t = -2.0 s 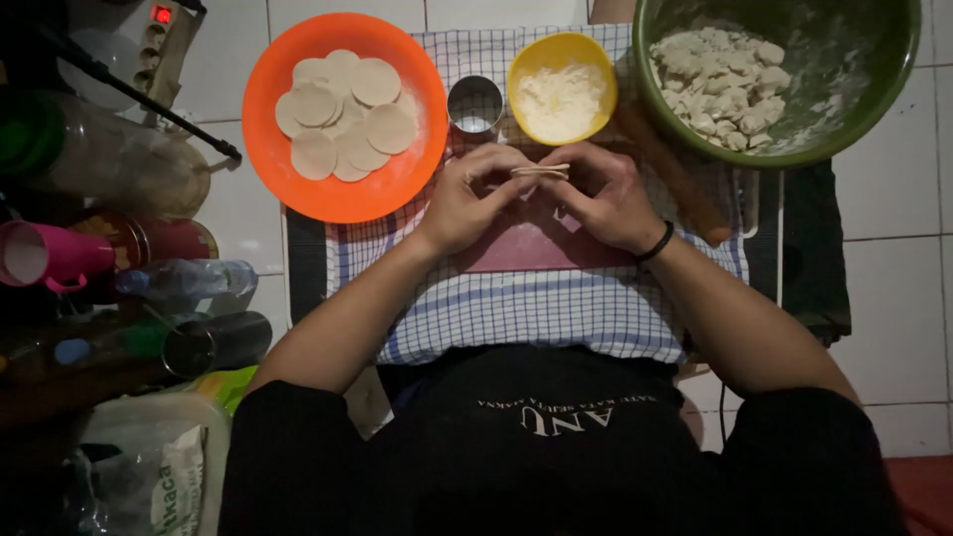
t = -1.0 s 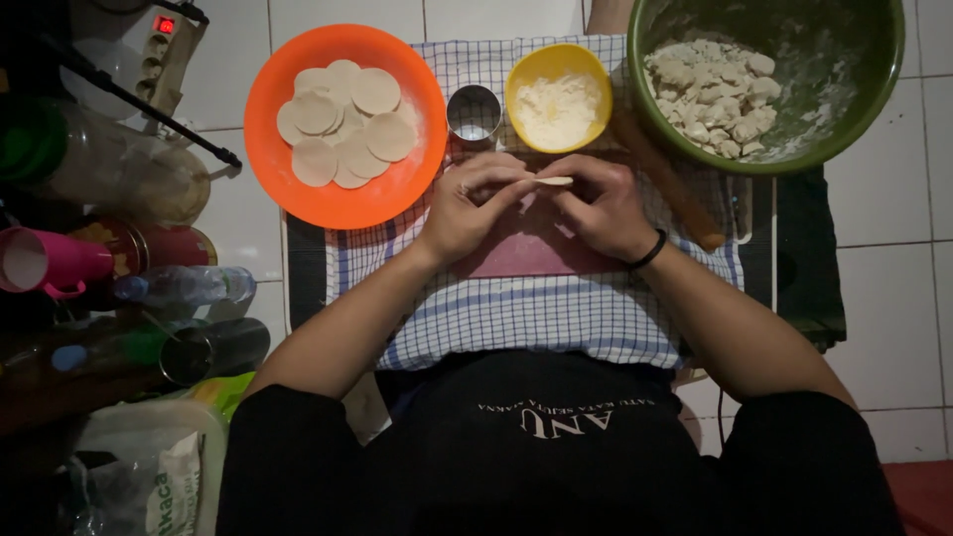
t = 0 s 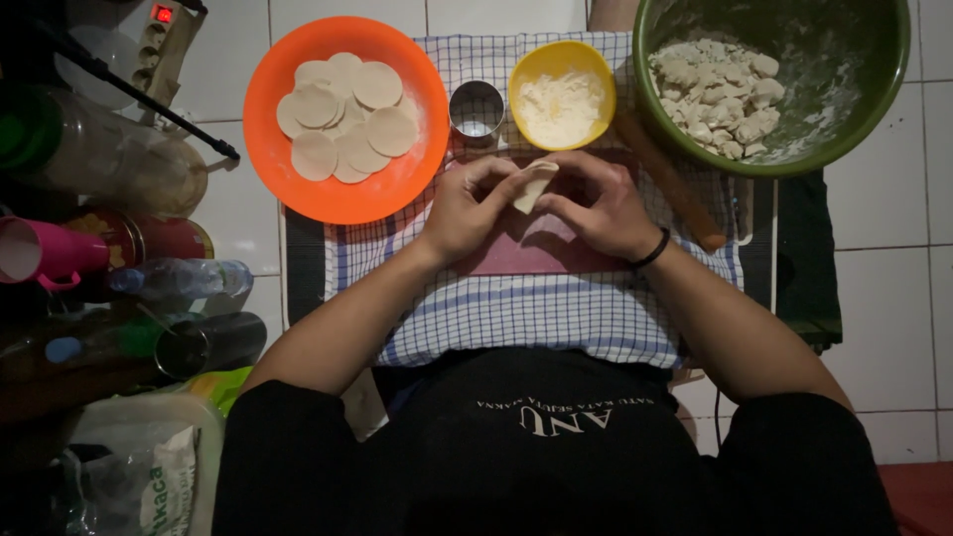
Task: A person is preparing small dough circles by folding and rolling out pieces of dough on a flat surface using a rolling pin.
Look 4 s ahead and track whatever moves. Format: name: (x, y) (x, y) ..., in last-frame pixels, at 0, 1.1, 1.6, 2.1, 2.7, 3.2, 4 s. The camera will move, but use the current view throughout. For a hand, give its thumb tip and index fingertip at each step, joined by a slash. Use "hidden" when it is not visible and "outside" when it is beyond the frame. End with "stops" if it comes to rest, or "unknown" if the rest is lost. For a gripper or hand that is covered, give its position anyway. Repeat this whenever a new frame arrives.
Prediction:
left hand: (517, 173)/(523, 176) (536, 207)/(534, 178) (540, 205)/(535, 185) (532, 190)/(533, 184) (526, 176)/(520, 167) (531, 188)/(539, 205) (541, 206)/(535, 209)
right hand: (533, 204)/(536, 163) (540, 187)/(545, 183) (537, 192)/(532, 176) (541, 185)/(539, 173) (528, 207)/(533, 171) (533, 201)/(540, 209) (537, 200)/(547, 218)

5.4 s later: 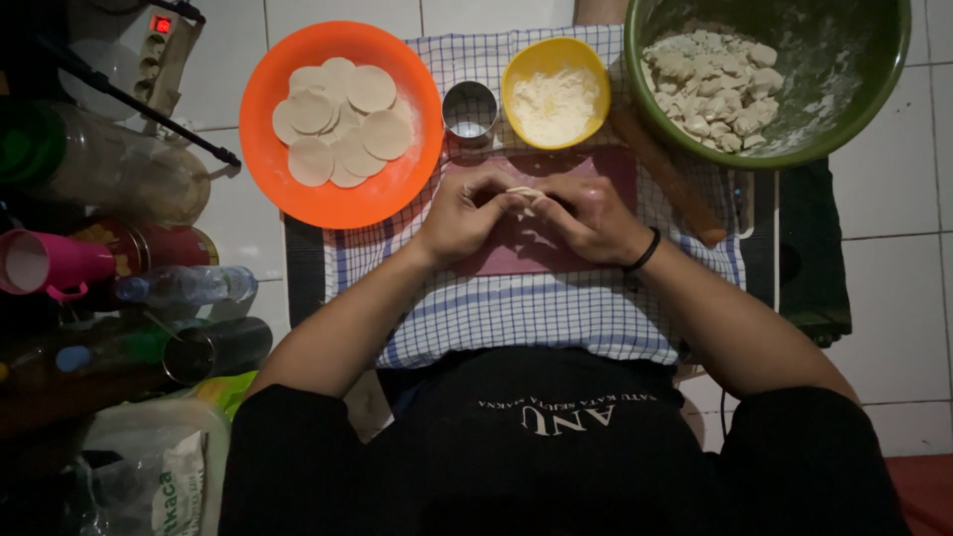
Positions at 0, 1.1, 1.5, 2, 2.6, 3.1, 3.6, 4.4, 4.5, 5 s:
left hand: (526, 192)/(527, 193) (531, 196)/(532, 204) (524, 181)/(534, 164) (535, 192)/(533, 186) (535, 207)/(545, 179) (536, 210)/(542, 171) (538, 195)/(533, 199) (530, 193)/(530, 180) (535, 197)/(532, 190) (530, 210)/(528, 200)
right hand: (534, 198)/(534, 211) (526, 208)/(538, 219) (541, 182)/(552, 207) (537, 190)/(536, 191) (528, 199)/(534, 199) (531, 193)/(532, 192) (524, 203)/(530, 185) (528, 203)/(547, 218) (524, 208)/(543, 220) (525, 204)/(531, 209)

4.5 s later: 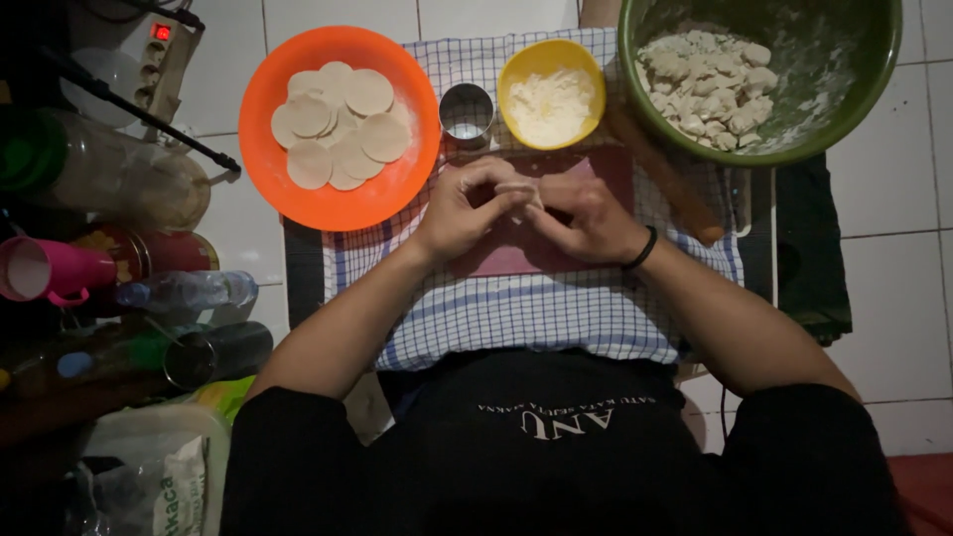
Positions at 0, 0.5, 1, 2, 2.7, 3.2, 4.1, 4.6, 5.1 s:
pale dough circle: (520, 194) (524, 203) (521, 202) (531, 192) (529, 195) (535, 197) (534, 207) (533, 199) (526, 197)
left hand: (531, 200)/(529, 193) (527, 212)/(525, 203) (527, 199)/(523, 203) (527, 205)/(527, 190) (529, 196)/(522, 202) (532, 218)/(531, 191) (532, 226)/(532, 194) (531, 219)/(536, 187) (528, 200)/(523, 201)
right hand: (521, 211)/(540, 222) (522, 206)/(528, 212) (517, 213)/(531, 224) (526, 204)/(534, 215) (524, 203)/(533, 219) (530, 200)/(551, 228) (529, 208)/(546, 227) (540, 197)/(560, 225) (537, 204)/(545, 226)

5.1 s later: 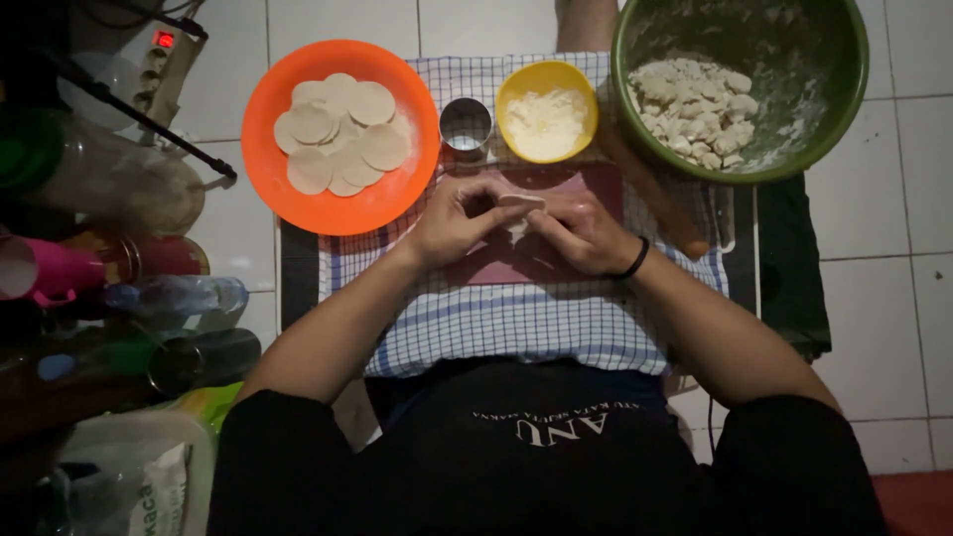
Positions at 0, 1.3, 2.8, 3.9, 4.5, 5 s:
left hand: (524, 211)/(519, 212) (522, 196)/(525, 190) (518, 200)/(517, 204) stops
right hand: (533, 215)/(540, 237) (513, 216)/(533, 239) (522, 216)/(537, 233) (510, 227)/(518, 218) (510, 221)/(530, 235) (512, 221)/(529, 226)

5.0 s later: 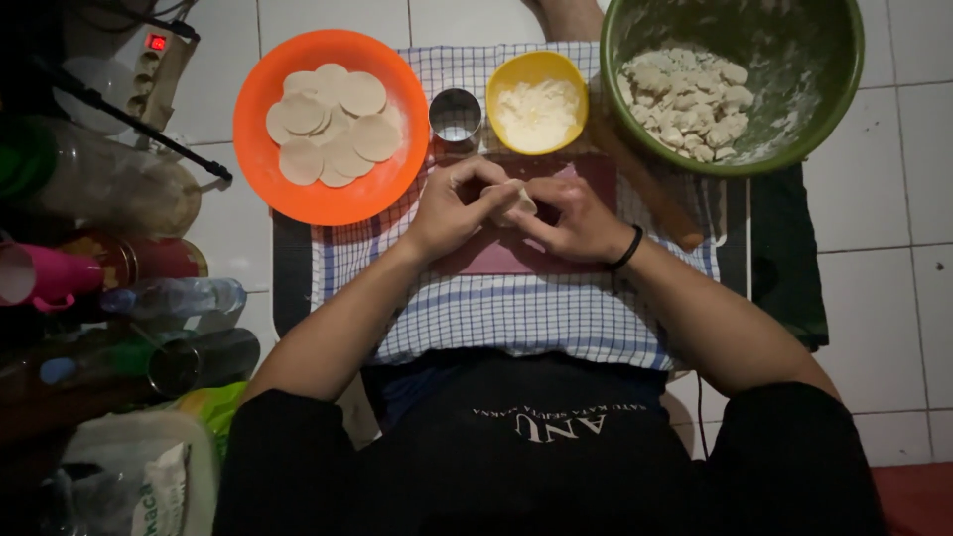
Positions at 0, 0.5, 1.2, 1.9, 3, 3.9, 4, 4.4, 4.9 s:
left hand: (521, 192)/(516, 194) (515, 194)/(508, 195) (518, 208)/(506, 206) (516, 194)/(511, 191) (515, 211)/(513, 211) (507, 192)/(517, 197) (508, 191)/(518, 199) (507, 189)/(505, 216) (521, 203)/(518, 197)
right hand: (509, 217)/(527, 221) (508, 218)/(526, 214) (502, 228)/(509, 219) (518, 213)/(534, 220) (516, 223)/(512, 204) (525, 203)/(527, 215) (526, 201)/(534, 221) (523, 206)/(536, 220) (511, 218)/(525, 225)

